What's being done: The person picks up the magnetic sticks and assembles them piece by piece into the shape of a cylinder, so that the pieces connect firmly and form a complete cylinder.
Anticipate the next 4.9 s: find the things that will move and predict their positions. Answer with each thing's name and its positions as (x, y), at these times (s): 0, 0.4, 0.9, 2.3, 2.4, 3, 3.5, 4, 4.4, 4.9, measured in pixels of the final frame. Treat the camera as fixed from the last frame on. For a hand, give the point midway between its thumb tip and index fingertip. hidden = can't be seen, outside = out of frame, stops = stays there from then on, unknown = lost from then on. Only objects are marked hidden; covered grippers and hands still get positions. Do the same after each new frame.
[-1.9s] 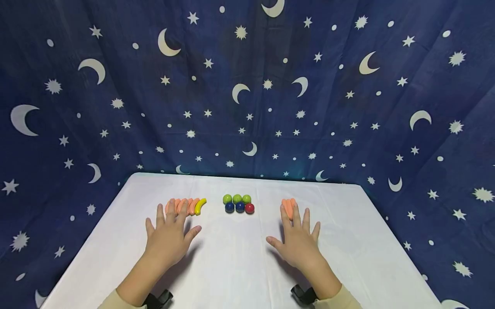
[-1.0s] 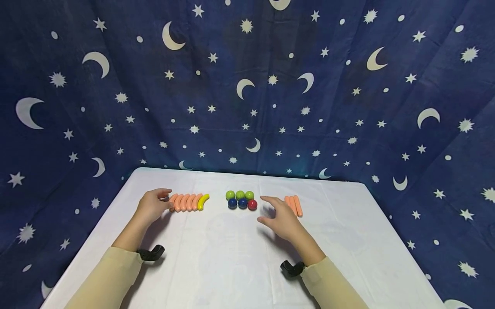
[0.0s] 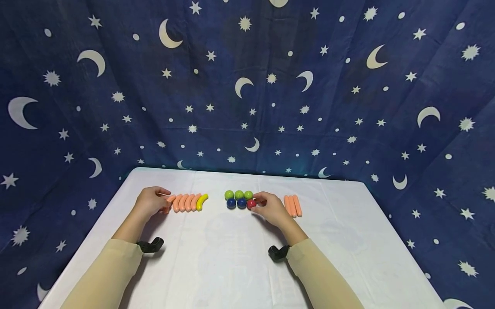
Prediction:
red magnetic ball: (251, 203) (251, 203) (252, 209) (237, 232) (236, 231) (231, 234) (233, 238) (239, 245) stops
curved pink magnetic stick: (169, 203) (168, 207) (192, 222) (226, 246) (229, 248) (236, 251) (245, 244) (253, 242) stops
left hand: (169, 202) (172, 205) (198, 220) (230, 241) (229, 241) (231, 236) (234, 242) (240, 249) (203, 219) (171, 197)
right hand: (253, 203) (252, 204) (253, 210) (239, 234) (239, 234) (240, 233) (252, 235) (246, 246) stops

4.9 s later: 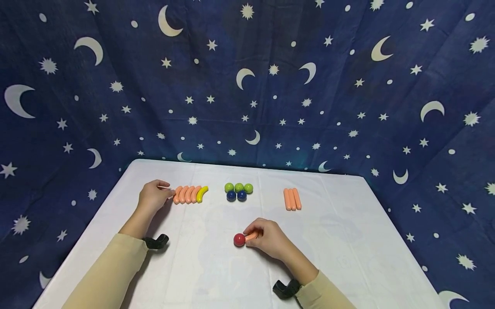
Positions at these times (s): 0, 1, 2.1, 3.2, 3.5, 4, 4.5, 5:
red magnetic ball: (239, 240) (239, 240) (239, 240) (235, 242) (232, 244) (225, 247) stops
curved pink magnetic stick: (252, 236) (252, 236) (252, 237) (249, 240) (246, 241) (241, 245) stops
curved pink magnetic stick: (177, 194) (173, 197) (202, 215) (225, 230) stops
left hand: (171, 189) (172, 197) (205, 212) (227, 229) stops
right hand: (245, 241) (246, 242) (246, 242) (242, 245) (239, 246) (250, 229) (251, 201) (245, 196)

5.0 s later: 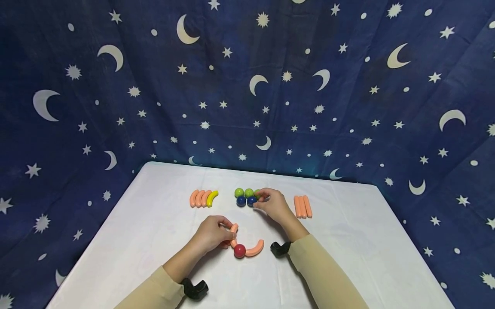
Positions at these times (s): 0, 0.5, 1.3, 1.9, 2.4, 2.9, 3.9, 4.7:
blue magnetic ball: (251, 201) (251, 204) (246, 222) (243, 224) (237, 225) (234, 227) stops
blue magnetic ball: (241, 202) (241, 202) (241, 202) (241, 202) (241, 202) (241, 202) (239, 203) (251, 216)
left hand: (236, 235) (236, 235) (236, 235) (235, 237) (235, 229) (236, 227) (235, 226) (230, 222)
right hand: (255, 201) (253, 205) (248, 222) (244, 226) (240, 226) (241, 214) (241, 203) (254, 217)

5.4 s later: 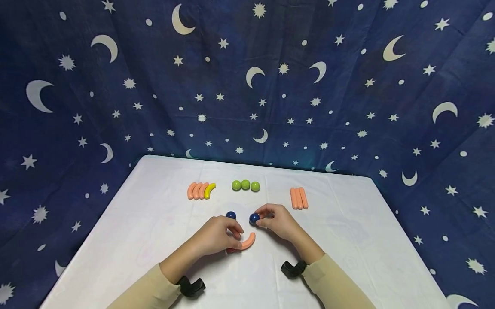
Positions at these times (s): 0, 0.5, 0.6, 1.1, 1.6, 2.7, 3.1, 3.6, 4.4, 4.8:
left hand: (244, 243) (245, 246) (245, 246) (245, 247) (245, 247) (245, 246) (245, 247) (239, 230) (186, 190) (187, 192)

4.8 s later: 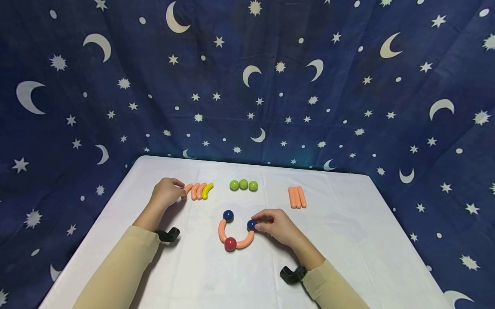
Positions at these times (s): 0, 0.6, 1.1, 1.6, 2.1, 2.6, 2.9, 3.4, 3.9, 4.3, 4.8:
red magnetic ball: (230, 244) (230, 244) (230, 244) (230, 244) (230, 244) (232, 245) (234, 246) (239, 249) (241, 252) stops
curved pink magnetic stick: (221, 231) (221, 231) (221, 231) (221, 231) (221, 231) (220, 233) (221, 237) (223, 243) (224, 247) stops
curved pink magnetic stick: (186, 190) (182, 191) (222, 195) (239, 207) (240, 212) (238, 212) (237, 213) (235, 216) (233, 219) stops
blue magnetic ball: (228, 215) (228, 215) (228, 215) (228, 215) (228, 215) (222, 218) (222, 220) (220, 225) (219, 230) stops
left hand: (184, 192) (178, 196) (219, 198) (237, 209) (238, 213) (235, 211) (234, 213) (230, 217) (228, 221) stops
right hand: (254, 224) (255, 223) (254, 222) (253, 222) (253, 222) (253, 221) (253, 222) (255, 220) (283, 205) (305, 194) (305, 196)

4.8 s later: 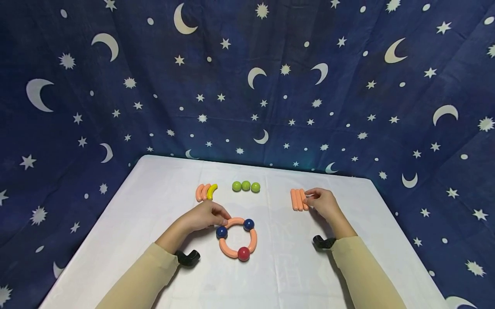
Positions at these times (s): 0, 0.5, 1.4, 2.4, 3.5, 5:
curved pink magnetic stick: (226, 249) (226, 249) (226, 249) (233, 255) (234, 255) (237, 260)
curved pink magnetic stick: (235, 221) (235, 221) (235, 221) (234, 224) (231, 228) (220, 237)
blue magnetic ball: (221, 233) (221, 233) (221, 233) (224, 240) (224, 240) (220, 253)
blue magnetic ball: (248, 225) (248, 225) (248, 225) (247, 224) (248, 225) (234, 227)
straight pink magnetic stick: (304, 199) (308, 206) (282, 204) (250, 211) (250, 212) (235, 214)
left hand: (230, 223) (229, 224) (230, 223) (230, 227) (251, 223) (237, 226)
right hand: (307, 198) (310, 207) (283, 207) (251, 213) (259, 210) (303, 208)

